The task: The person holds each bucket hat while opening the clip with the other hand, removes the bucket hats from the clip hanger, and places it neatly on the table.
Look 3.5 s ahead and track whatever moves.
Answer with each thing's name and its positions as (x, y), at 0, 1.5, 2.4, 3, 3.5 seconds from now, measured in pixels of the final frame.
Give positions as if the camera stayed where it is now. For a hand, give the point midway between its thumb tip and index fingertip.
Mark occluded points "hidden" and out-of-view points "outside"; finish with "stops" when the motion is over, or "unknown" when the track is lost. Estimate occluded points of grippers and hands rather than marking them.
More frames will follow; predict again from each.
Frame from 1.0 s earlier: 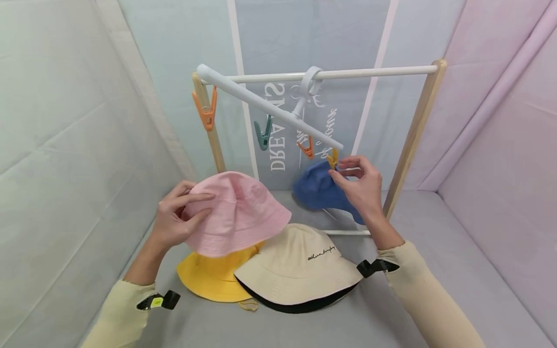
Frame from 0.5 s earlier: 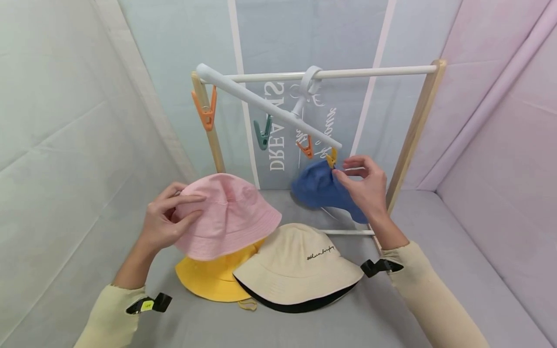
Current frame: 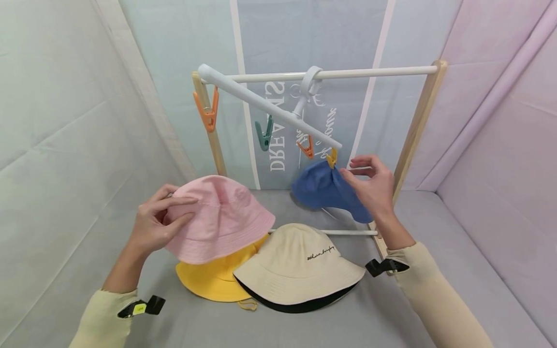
pink bucket hat: (218, 218) (201, 234) (196, 241) (186, 241) (177, 242)
left hand: (194, 213) (178, 223) (180, 226) (168, 222) (161, 224)

